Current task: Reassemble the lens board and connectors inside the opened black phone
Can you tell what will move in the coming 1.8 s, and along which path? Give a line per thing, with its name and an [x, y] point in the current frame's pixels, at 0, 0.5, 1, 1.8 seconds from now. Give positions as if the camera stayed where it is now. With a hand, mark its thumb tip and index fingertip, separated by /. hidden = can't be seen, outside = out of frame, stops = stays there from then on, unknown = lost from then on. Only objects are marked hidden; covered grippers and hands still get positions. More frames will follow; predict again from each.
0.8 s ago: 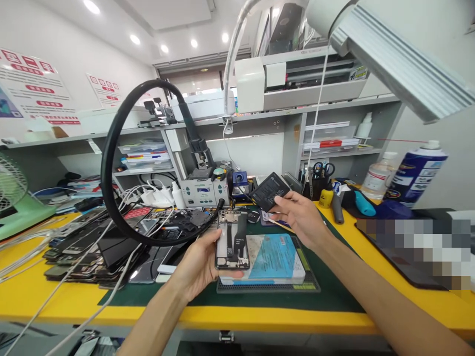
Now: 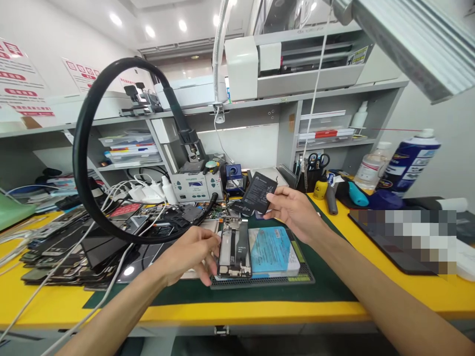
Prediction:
black phone battery: [260, 193] [253, 200] [252, 202] [247, 209]
left hand: [231, 237]/[222, 254] [232, 219]/[232, 215] [254, 198]/[241, 208] [243, 208]/[248, 215]
right hand: [265, 193]/[273, 199] [261, 201]/[267, 205] [260, 203]/[260, 203] [256, 208]/[254, 202]

